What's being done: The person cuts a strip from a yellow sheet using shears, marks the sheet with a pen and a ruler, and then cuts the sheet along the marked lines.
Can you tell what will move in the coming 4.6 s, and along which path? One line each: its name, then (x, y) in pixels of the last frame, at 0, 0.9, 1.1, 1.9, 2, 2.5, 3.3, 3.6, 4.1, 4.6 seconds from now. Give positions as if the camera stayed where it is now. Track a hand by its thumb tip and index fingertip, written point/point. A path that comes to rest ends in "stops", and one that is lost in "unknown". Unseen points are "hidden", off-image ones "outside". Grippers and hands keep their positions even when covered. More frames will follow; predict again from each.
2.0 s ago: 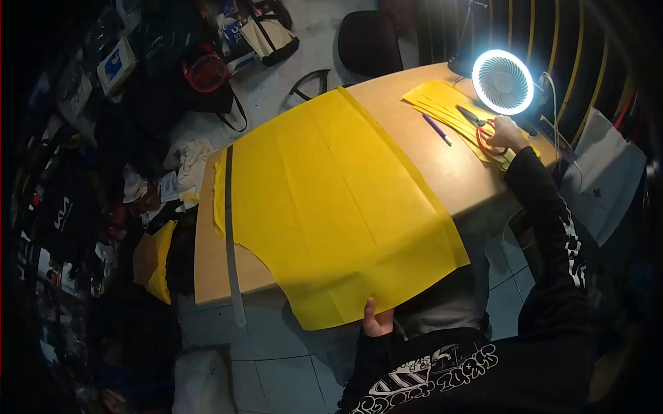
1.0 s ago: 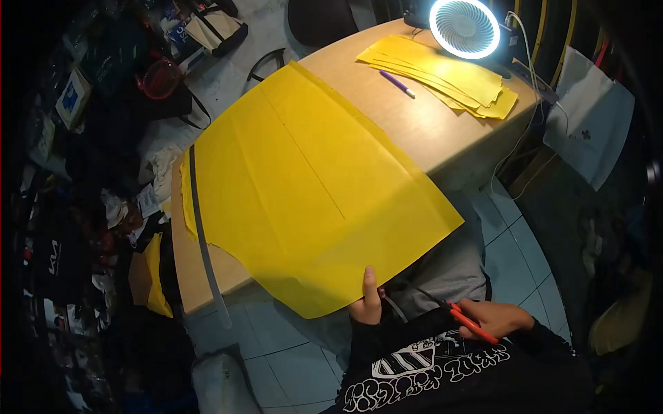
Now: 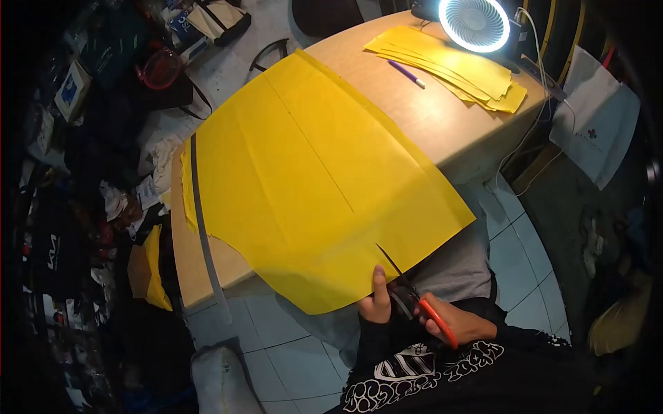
red-handled shears: (418, 297) (416, 298) (416, 297) (414, 294) (415, 294) (412, 292) (407, 284) (406, 282) (402, 279) (398, 274)
left hand: (376, 270)/(378, 264) (387, 272)/(386, 268) (387, 272)/(387, 268) (388, 273)/(387, 269) (388, 273)/(386, 268) (388, 274)/(387, 270) (389, 275)/(391, 279) (390, 275)/(393, 280) (391, 276)/(392, 278) (390, 280)/(391, 279)
right hand: (423, 325)/(420, 314) (414, 318)/(420, 313) (414, 318)/(422, 314) (414, 316)/(416, 311) (414, 316)/(418, 311) (413, 312)/(416, 309) (405, 305)/(413, 301) (403, 303)/(411, 298) (397, 299)/(408, 295) (394, 296)/(406, 292)

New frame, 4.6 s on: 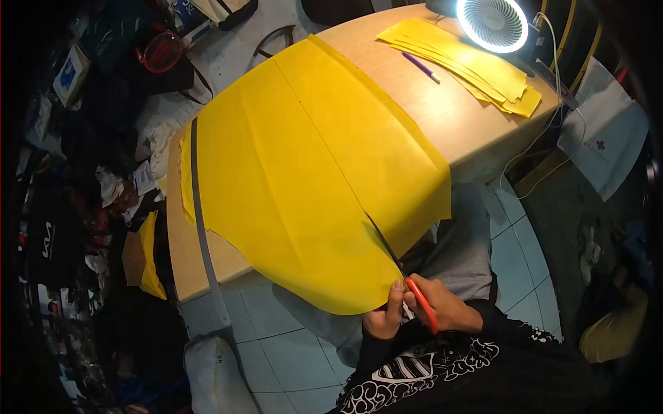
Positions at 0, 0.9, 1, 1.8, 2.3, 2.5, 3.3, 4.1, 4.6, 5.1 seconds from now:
red-handled shears: (405, 276) (401, 268) (401, 267) (398, 263) (398, 262) (397, 261) (395, 260) (396, 255) (397, 247) (399, 244)
large yellow sheet: (319, 178) (318, 181) (318, 181) (313, 186) (309, 189) (307, 189) (310, 190) (313, 190) stops
left hand: (397, 283)/(397, 281) (405, 296)/(402, 288) (405, 297)/(401, 285) (381, 306)/(377, 288) (387, 309)/(387, 293) (386, 308)/(390, 296) (391, 313)/(392, 297) (395, 316)/(400, 304) (403, 320)/(407, 312) (403, 322)/(405, 312)
right hand: (400, 299)/(411, 295) (396, 287)/(408, 292) (396, 285)/(408, 291) (392, 280)/(405, 287) (393, 279)/(407, 284) (391, 280)/(407, 286) (389, 277)/(405, 282) (390, 272)/(404, 279) (392, 261)/(404, 271) (393, 258)/(409, 267)

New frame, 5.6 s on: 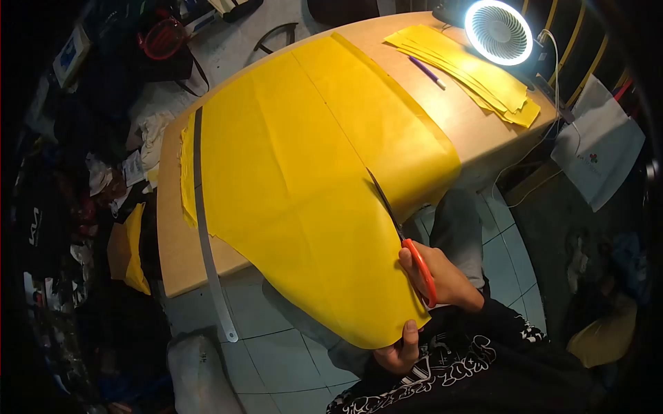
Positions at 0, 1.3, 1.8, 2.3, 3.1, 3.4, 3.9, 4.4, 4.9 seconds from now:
red-handled shears: (404, 239) (404, 221) (403, 217) (400, 204) (398, 197) stops
large yellow sheet: (322, 186) (325, 188) (325, 188) (326, 188) (326, 192) (327, 192) (332, 197) (332, 200) (331, 204)
left hand: (410, 322)/(413, 316) (416, 332)/(415, 322) (416, 333)/(416, 319) (417, 336)/(415, 320) (419, 339)/(415, 323) (419, 341)/(414, 323) (419, 351)/(414, 331) (426, 353)/(422, 338) (427, 355)/(416, 340)
right hand: (400, 252)/(407, 262) (402, 229)/(408, 248) (401, 225)/(412, 246) (397, 217)/(402, 231) (396, 212)/(400, 221) (396, 213)/(402, 219) (400, 209)/(402, 216) (400, 200)/(397, 227) (399, 199)/(407, 229)

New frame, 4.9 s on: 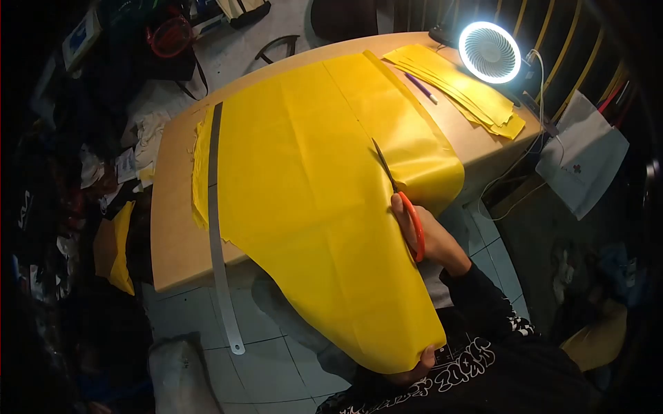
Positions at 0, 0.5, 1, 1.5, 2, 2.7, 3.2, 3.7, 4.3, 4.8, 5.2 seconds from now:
red-handled shears: (397, 191) (400, 188) (401, 187) (401, 187) (403, 186) (404, 185) (406, 184) (406, 185) (408, 183) (411, 177) (408, 150)
large yellow sheet: (331, 200) (335, 202) (335, 202) (335, 204) (338, 207) (341, 210) (343, 212) (342, 213) (343, 215) (342, 214) (340, 206)
left hand: (423, 347)/(413, 330) (420, 343)/(413, 325) (417, 337)/(410, 317) (417, 334)/(409, 313) (417, 333)/(410, 311) (418, 332)/(411, 311) (418, 333)/(412, 310) (419, 333)/(412, 310) (416, 336)/(411, 312) (418, 337)/(413, 312) (421, 336)/(418, 311)
right hand: (396, 195)/(401, 226) (399, 190)/(398, 220) (400, 191)/(405, 222) (400, 192)/(405, 219) (401, 188)/(408, 221) (403, 188)/(411, 220) (404, 187)/(398, 209) (405, 185)/(399, 211) (405, 187)/(399, 207) (412, 175)/(415, 212) (404, 146)/(394, 175)

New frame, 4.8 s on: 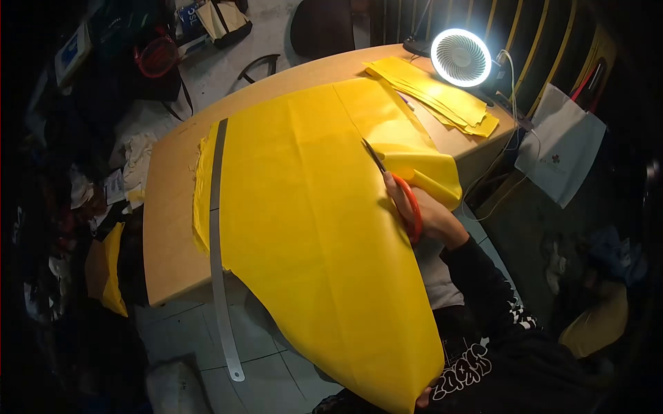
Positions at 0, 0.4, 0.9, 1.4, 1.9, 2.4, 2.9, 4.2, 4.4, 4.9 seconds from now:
red-handled shears: (390, 176) (386, 154) (363, 110) (372, 111) (377, 107) (377, 108) (380, 107) (431, 136) (440, 128) (440, 112)
large yellow sheet: (328, 224) (326, 216) (323, 177) (306, 156) (306, 156) (306, 156) (306, 156) (355, 97) (359, 50) outside
long metal ruler: (215, 249) (215, 249) (215, 249) (215, 249) (227, 212) (188, 222) (180, 229) hidden hidden (244, 154)
left hand: (412, 328)/(404, 304) (415, 326)/(409, 302) (430, 350)/(436, 330) (200, 393)/(226, 376) (238, 257)/(215, 258) (216, 274)/(205, 277) (203, 276)/(183, 279) (323, 9)/(319, 6) outside outside
right hand: (390, 174)/(397, 209) (381, 149)/(375, 179) (360, 109)/(364, 143) (377, 100)/(379, 141) (385, 100)/(370, 135) (389, 99)/(382, 136) (389, 101)/(381, 135) (441, 144)/(427, 158) (456, 137)/(429, 146) (474, 125)/(425, 130)

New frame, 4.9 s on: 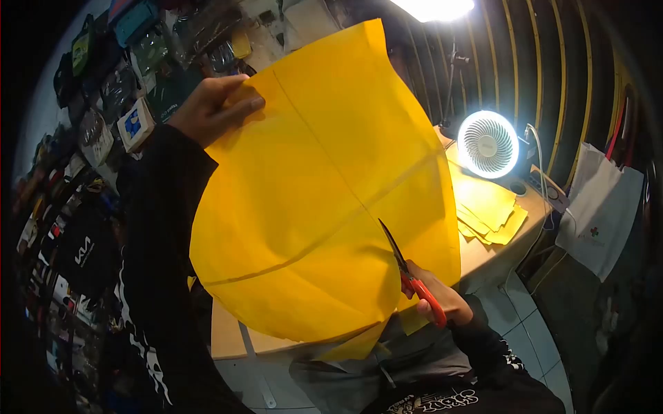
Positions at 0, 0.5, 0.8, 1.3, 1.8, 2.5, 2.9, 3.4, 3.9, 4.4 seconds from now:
red-handled shears: (410, 278) (412, 281) (411, 284) (416, 284) (410, 292) (406, 286) (399, 295) (393, 317) (388, 310) (389, 298)
large yellow sheet: (329, 197) (332, 197) (331, 197) (330, 207) (326, 200) (312, 203) (302, 216) (315, 210) (292, 225) (296, 226)
left hand: (259, 104)/(261, 99) (254, 101)/(258, 101) (248, 96)/(252, 100) (234, 85)/(237, 103) (219, 59)/(234, 93) (191, 61)/(224, 77) (172, 66)/(220, 80) (191, 77)/(214, 96) (159, 73)/(200, 84) (162, 70)/(200, 86)
right hand: (419, 306)/(407, 283) (414, 302)/(412, 287) (406, 306)/(412, 289) (415, 307)/(415, 286) (411, 318)/(408, 292) (419, 310)/(399, 288) (411, 315)/(375, 287) (390, 359)/(372, 297) (410, 330)/(350, 301) (402, 323)/(367, 293)

